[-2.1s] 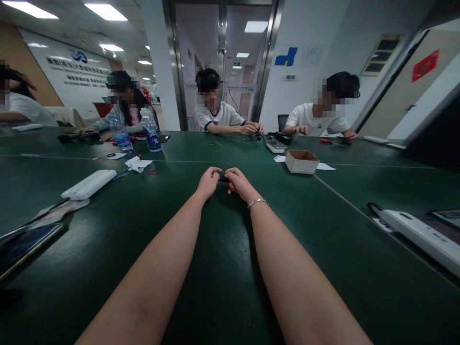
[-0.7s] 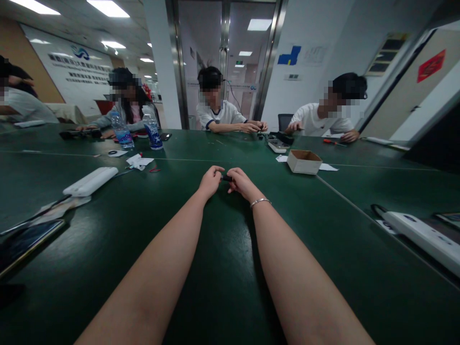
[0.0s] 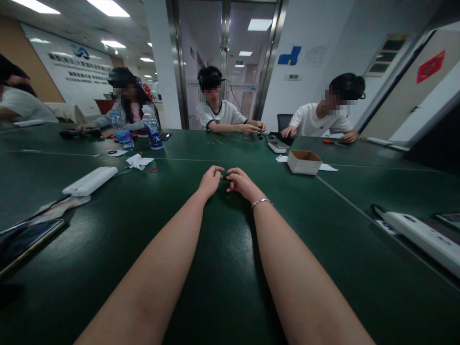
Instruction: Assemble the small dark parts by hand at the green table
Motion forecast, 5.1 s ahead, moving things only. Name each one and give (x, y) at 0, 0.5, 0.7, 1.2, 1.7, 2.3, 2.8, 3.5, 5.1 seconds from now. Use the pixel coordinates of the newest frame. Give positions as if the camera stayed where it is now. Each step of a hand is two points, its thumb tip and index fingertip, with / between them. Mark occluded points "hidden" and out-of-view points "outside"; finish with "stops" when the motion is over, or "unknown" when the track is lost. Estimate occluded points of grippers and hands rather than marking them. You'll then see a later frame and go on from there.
small black plastic part: (11, 293) (11, 293) (11, 293) (11, 293) (11, 293) (11, 293) (11, 293) (11, 293) (142, 213)
left hand: (218, 172)/(224, 170) (219, 172)/(224, 171) (218, 172)/(224, 170) (219, 172)/(224, 171) (219, 173)/(224, 171) (219, 173)/(224, 171) (222, 169)/(223, 175) (222, 168)/(217, 178) (143, 219)/(143, 220)

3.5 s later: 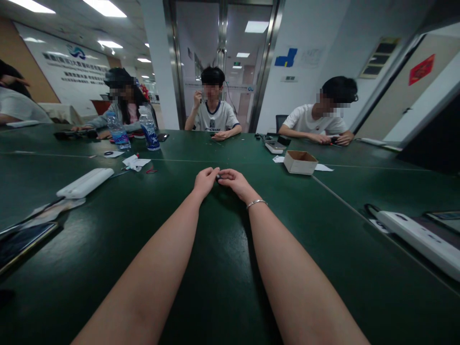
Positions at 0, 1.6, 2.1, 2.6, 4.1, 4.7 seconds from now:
small black plastic part: (6, 297) (138, 214) (211, 174) (215, 174) (219, 173) (220, 174)
left hand: (219, 168)/(214, 178) (139, 220)/(139, 221) (218, 175)/(213, 178) (221, 178)/(220, 176) (216, 169)/(215, 172) (220, 173)/(218, 173)

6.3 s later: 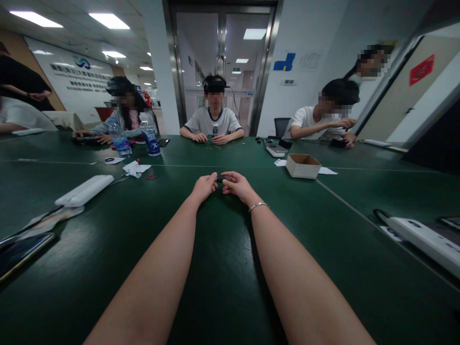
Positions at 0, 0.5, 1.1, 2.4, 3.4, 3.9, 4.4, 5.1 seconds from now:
left hand: (218, 172)/(216, 185) (220, 174)/(218, 185) (217, 173)/(218, 181) (216, 177)/(218, 175) stops

